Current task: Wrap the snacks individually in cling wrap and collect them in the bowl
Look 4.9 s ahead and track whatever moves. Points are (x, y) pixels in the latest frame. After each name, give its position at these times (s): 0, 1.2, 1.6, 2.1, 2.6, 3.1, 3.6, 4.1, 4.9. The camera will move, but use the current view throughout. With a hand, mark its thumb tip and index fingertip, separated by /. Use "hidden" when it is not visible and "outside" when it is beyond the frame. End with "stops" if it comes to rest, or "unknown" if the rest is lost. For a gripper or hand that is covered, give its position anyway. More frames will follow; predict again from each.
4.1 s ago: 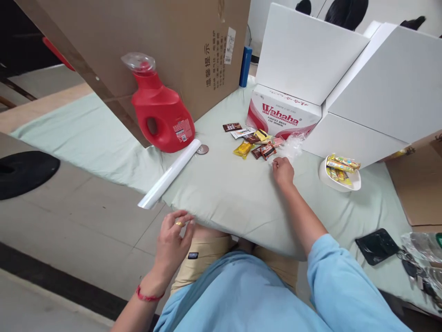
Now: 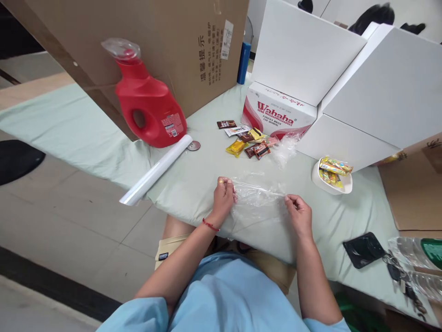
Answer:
clear cling wrap sheet: (258, 197) (264, 210) (265, 210) (260, 203) (256, 199) (261, 197) (256, 194) (247, 202) (247, 202)
yellow snack packet: (235, 148) (235, 148) (235, 148) (235, 148) (235, 148) (235, 148) (235, 148) (231, 147) (254, 190)
left hand: (232, 178)/(230, 185) (253, 200)/(258, 196) (248, 191)/(252, 184) (247, 175)/(243, 172) (233, 161)/(232, 159) (241, 188)/(243, 175) stops
right hand: (285, 197)/(284, 199) (284, 191)/(285, 192) (296, 200)/(296, 200) (288, 197)/(291, 194) (289, 199)/(288, 196) (299, 198)/(297, 197) (279, 207)/(273, 203) (230, 150)/(232, 143) (260, 195)/(259, 186)

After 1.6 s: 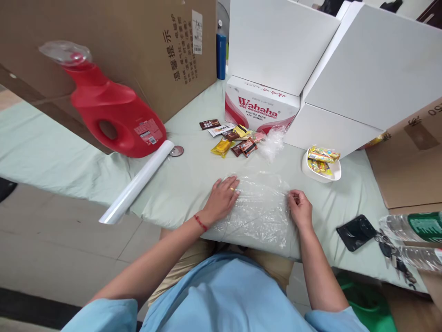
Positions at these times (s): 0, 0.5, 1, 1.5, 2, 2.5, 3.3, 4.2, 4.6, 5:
clear cling wrap sheet: (257, 208) (251, 202) (247, 198) (252, 195) (246, 193) (238, 202) (238, 202) (247, 199) (244, 203) (247, 187)
yellow snack packet: (222, 148) (222, 148) (222, 148) (222, 148) (222, 148) (217, 148) (244, 189) (245, 194) stops
left hand: (238, 191)/(242, 184) (236, 174)/(231, 172) (219, 163)/(217, 161) (231, 189)/(232, 175) (233, 191)/(232, 176) (232, 190)/(232, 176) (231, 188)/(233, 176) (219, 219)/(225, 202) (211, 223)/(214, 225) (219, 179)/(219, 179)
right hand: (288, 194)/(288, 193) (280, 192)/(283, 188) (281, 193)/(280, 190) (290, 191)/(289, 190) (271, 203)/(264, 200) (216, 151)/(217, 144) (250, 194)/(249, 184) (271, 235)/(269, 219) (279, 234)/(274, 233) (274, 189)/(273, 190)

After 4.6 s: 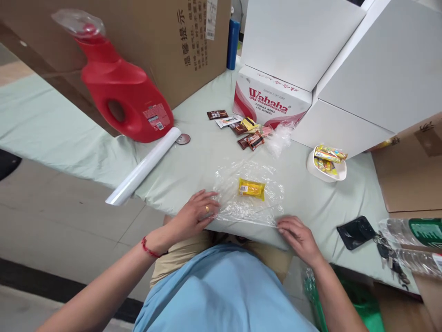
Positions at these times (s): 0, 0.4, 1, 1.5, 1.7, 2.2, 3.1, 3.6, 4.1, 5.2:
clear cling wrap sheet: (249, 196) (252, 181) (252, 180) (250, 185) (245, 182) (252, 187) (259, 191) (240, 185) (239, 184) (326, 167)
yellow snack packet: (251, 189) (251, 189) (255, 189) (255, 189) (248, 189) (249, 187) (250, 188) (239, 185) (238, 184) (326, 167)
left hand: (216, 213)/(218, 215) (225, 170)/(225, 171) (243, 194)/(249, 187) (251, 195)/(257, 188) (244, 194)/(253, 191) (232, 172)/(229, 174) (252, 202)/(261, 192) (249, 206)/(255, 200) (225, 200)/(233, 197) (227, 197)/(232, 198)
right hand: (282, 228)/(277, 227) (280, 184)/(277, 186) (267, 170)/(266, 162) (256, 174)/(253, 173) (253, 195)/(244, 186) (253, 198)/(240, 189) (274, 195)/(277, 194) (245, 180)/(244, 182) (236, 190)/(242, 185) (329, 170)/(333, 166)

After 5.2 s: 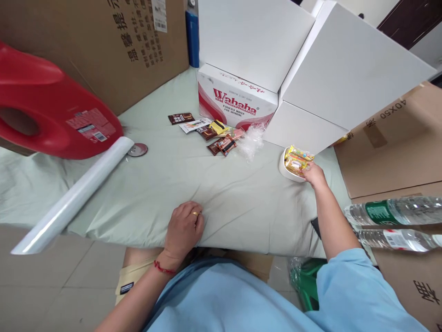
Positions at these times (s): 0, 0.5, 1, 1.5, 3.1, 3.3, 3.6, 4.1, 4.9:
clear cling wrap sheet: hidden hidden hidden (251, 158) (207, 234) (204, 228) (209, 230) (213, 225) (210, 223)
left hand: (198, 213)/(204, 212) (199, 214)/(205, 212) (198, 214)/(205, 214) (199, 215)/(205, 215) (181, 221)/(179, 224) (180, 220)/(178, 224) (188, 215)/(181, 219) (178, 199)/(169, 205) (159, 198)/(152, 204)
right hand: (300, 168)/(303, 163) (297, 153)/(302, 145) (283, 146)/(282, 144) (261, 155)/(263, 155) (252, 155)/(258, 147) (251, 178)/(251, 178) (230, 221)/(231, 202) (249, 207)/(251, 205) (257, 196)/(258, 196)

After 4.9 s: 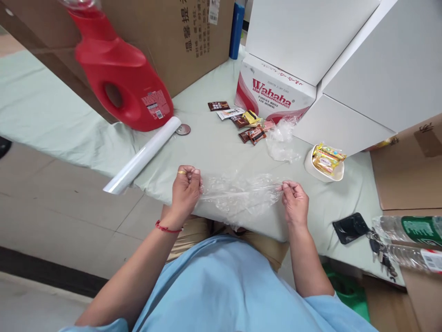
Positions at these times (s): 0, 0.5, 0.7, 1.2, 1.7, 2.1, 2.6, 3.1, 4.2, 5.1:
clear cling wrap sheet: (240, 197) (232, 189) (246, 191) (243, 194) (240, 188) (242, 193) (252, 191) (256, 192) stops
green-edged snack bar: hidden hidden hidden hidden hidden hidden hidden (249, 119) (267, 111) (260, 190)
left hand: (202, 168)/(194, 173) (188, 176)/(188, 171) (213, 183)/(219, 181) (223, 221)/(236, 221) (202, 225)/(214, 220) (239, 188)/(241, 173) (228, 183)/(231, 167) stops
right hand: (284, 184)/(283, 184) (278, 190)/(280, 187) (281, 191)/(284, 190) (300, 200)/(298, 192) (249, 184)/(249, 170) (250, 184)/(251, 171) (273, 172)/(271, 167) (250, 125)/(249, 121) (272, 115)/(273, 120) (268, 195)/(264, 190)

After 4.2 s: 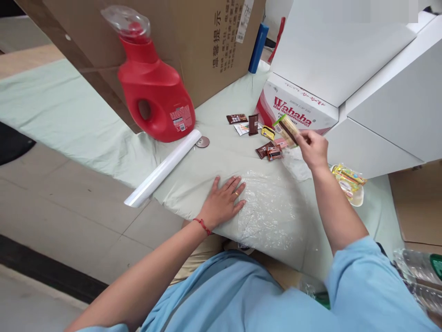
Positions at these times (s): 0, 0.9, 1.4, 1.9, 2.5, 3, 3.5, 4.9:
clear cling wrap sheet: (271, 210) (271, 210) (271, 210) (271, 210) (271, 210) (271, 210) (269, 214) (264, 196)
green-edged snack bar: (289, 131) (275, 209) (278, 206) (276, 208) (274, 209) (271, 207) stops
left hand: (245, 201)/(246, 185) (244, 200)/(247, 184) (244, 201)/(246, 184) (244, 200)/(247, 184) (244, 200)/(247, 185) (244, 200)/(247, 186) (244, 199)/(246, 186) (243, 199)/(240, 203)
right hand: (294, 135)/(293, 139) (285, 217)/(280, 210) (289, 211)/(281, 203) (284, 203)/(277, 199) (275, 216)/(269, 203) (268, 201)/(262, 194) (242, 185)/(235, 174) (298, 207)/(293, 208)

